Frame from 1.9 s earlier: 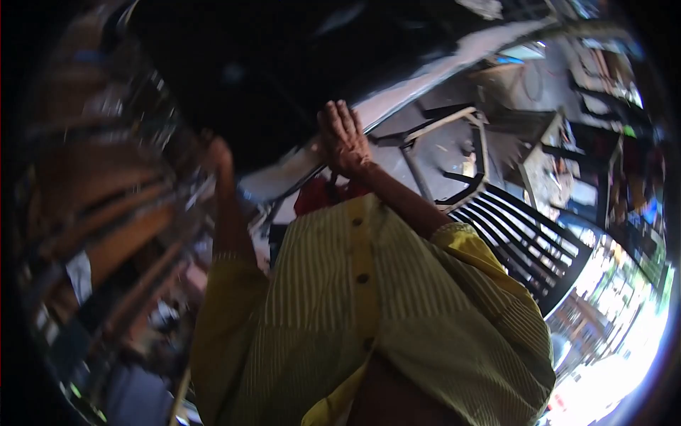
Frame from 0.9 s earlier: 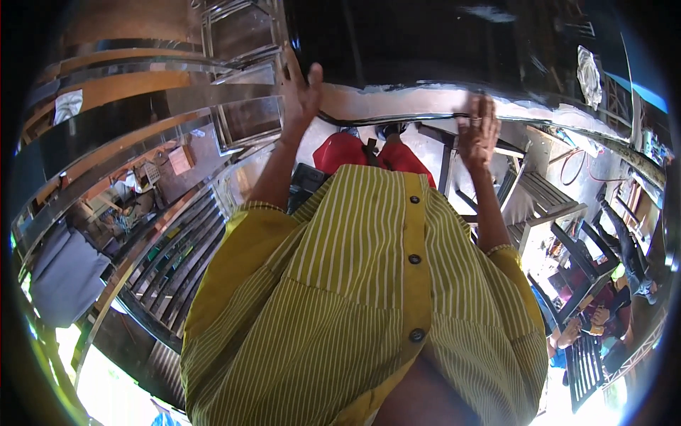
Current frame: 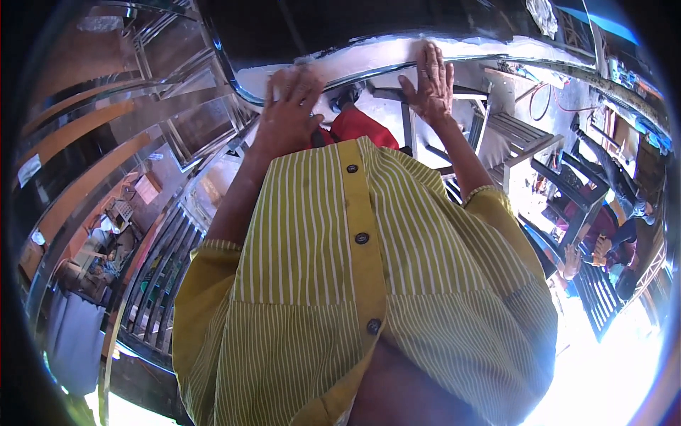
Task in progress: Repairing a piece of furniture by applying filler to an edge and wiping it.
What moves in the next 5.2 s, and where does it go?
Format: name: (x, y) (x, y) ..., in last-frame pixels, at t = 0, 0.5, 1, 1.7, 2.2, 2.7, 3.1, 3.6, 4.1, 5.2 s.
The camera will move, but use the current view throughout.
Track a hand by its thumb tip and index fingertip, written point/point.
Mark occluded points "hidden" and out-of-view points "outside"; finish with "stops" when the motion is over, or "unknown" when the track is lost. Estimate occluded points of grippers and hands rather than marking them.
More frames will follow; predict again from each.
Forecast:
left hand: (318, 112)/(320, 75) (265, 122)/(270, 87) (255, 127)/(261, 92) (358, 44)/(367, 27) (396, 30)/(402, 6) (398, 32)/(404, 8) (402, 31)/(406, 6) (400, 14)/outside unknown
right hand: (401, 77)/(421, 48) (435, 78)/(455, 55) (449, 74)/(473, 60) (458, 71)/(482, 54) (498, 56)/(498, 56) (508, 56)/(497, 54) (513, 55)/(497, 51) (521, 58)/(510, 58) (522, 58)/(509, 57) (463, 62)/(473, 53)

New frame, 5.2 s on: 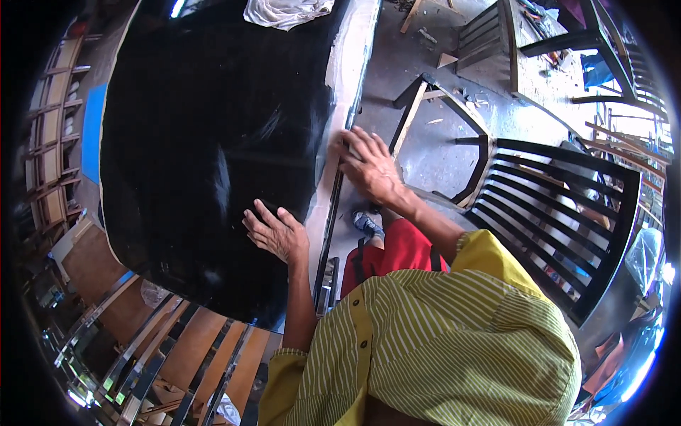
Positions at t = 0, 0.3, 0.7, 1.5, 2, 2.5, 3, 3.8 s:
black slat-back chair frame without a seat: (500, 176) (500, 176) (500, 176) (500, 176) (500, 176) (500, 176) (500, 176) (496, 161)
left hand: (280, 210)/(256, 202) (276, 198)/(251, 192) (276, 196)/(250, 189) (298, 206)/(272, 190) (297, 204)/(271, 187) (294, 201)/(270, 185) (349, 209)/(322, 196) (482, 238)/(479, 232)
right hand: (348, 166)/(341, 147) (442, 207)/(443, 197) (444, 269)/(442, 268) (499, 250)/(494, 251) (491, 253)/(489, 248) (509, 261)/(504, 258) (596, 277)/(591, 256) (625, 191)/(625, 174)

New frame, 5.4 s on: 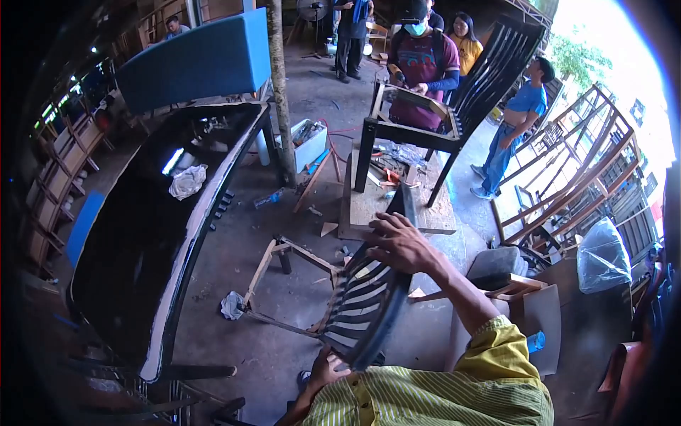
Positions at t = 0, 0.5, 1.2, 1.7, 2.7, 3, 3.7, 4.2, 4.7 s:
black slat-back chair frame without a seat: (349, 298) (346, 301) (345, 305) (345, 301) (296, 305) (276, 314) (277, 302) (279, 318) (243, 237)
left hand: (347, 369)/(341, 350) (332, 348)/(339, 348) (313, 367)/(309, 359) (348, 409)/(357, 389) (251, 371)/(266, 343) (236, 307)/(259, 296) (278, 297)/(296, 296) (295, 268)/(308, 273) (264, 228)/(268, 239)
right hand: (372, 253)/(365, 234) (370, 253)/(364, 230) (393, 191)/(378, 197) (399, 176)/(388, 196) (310, 188)/(304, 211) (277, 217)/(278, 238) (284, 224)/(284, 243) (314, 182)/(314, 182) (338, 180)/(341, 182)

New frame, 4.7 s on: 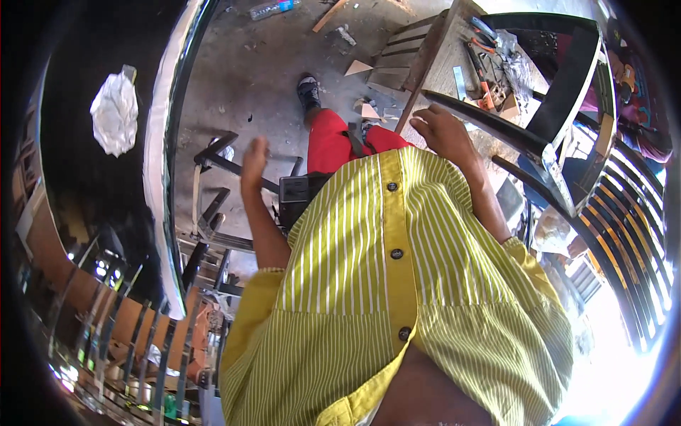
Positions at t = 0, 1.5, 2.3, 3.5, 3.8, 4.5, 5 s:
wide metal putty knife: hidden hidden hidden hidden (497, 66) (505, 85) (519, 106)
left hand: (261, 135)/(265, 136) (273, 18)/outside (272, 20)/(278, 2) (253, 34)/outside (250, 39)/(257, 9) (247, 43)/(249, 15) (252, 39)/(256, 11)
right hand: (415, 124)/(418, 119) (383, 168)/(375, 161) (384, 167)/(380, 167) (478, 60)/(490, 66) (487, 55)/(503, 76) (492, 79)/(496, 88) (522, 122)/(517, 130)

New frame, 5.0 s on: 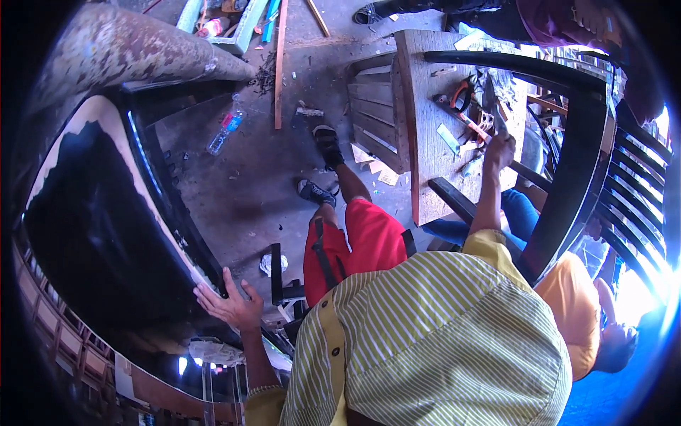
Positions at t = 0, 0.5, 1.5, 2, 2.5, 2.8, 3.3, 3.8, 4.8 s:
wide metal putty knife: (494, 110) (469, 147) (294, 321) (295, 292) (306, 345) (304, 348) (268, 302) (263, 313) (301, 303)
left hand: (240, 282)/(223, 267) (247, 266)/(229, 252) (274, 346)/(278, 334) (264, 333)/(264, 331) (308, 353)/(310, 345) (303, 369)/(300, 358) (285, 351)/(266, 347) (259, 339)/(254, 332) (311, 315)/(253, 315)
right hand: (503, 132)/(503, 138) (496, 171)/(501, 166) (327, 311)/(322, 291) (319, 302)/(335, 288) (323, 348)/(321, 334) (321, 339)/(322, 321) (299, 311)/(311, 291) (293, 319)/(298, 297) (329, 313)/(341, 298)

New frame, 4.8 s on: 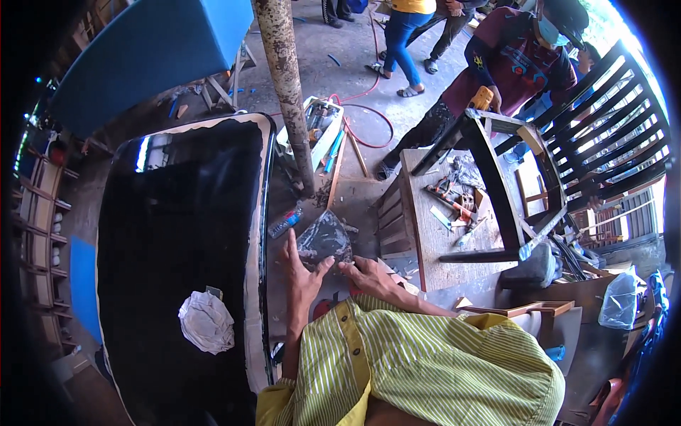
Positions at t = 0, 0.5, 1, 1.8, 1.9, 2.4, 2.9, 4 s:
wide metal putty knife: (326, 242) (331, 243) (328, 238) (318, 252) (323, 246) (326, 246) (322, 263) (324, 269)
left hand: (328, 258)/(289, 231) (323, 246)/(303, 243) (316, 228)/(304, 224) (287, 245)/(285, 236) (308, 243)/(305, 242) (286, 244)/(292, 245) (304, 258)/(302, 259) (280, 244)/(288, 247)

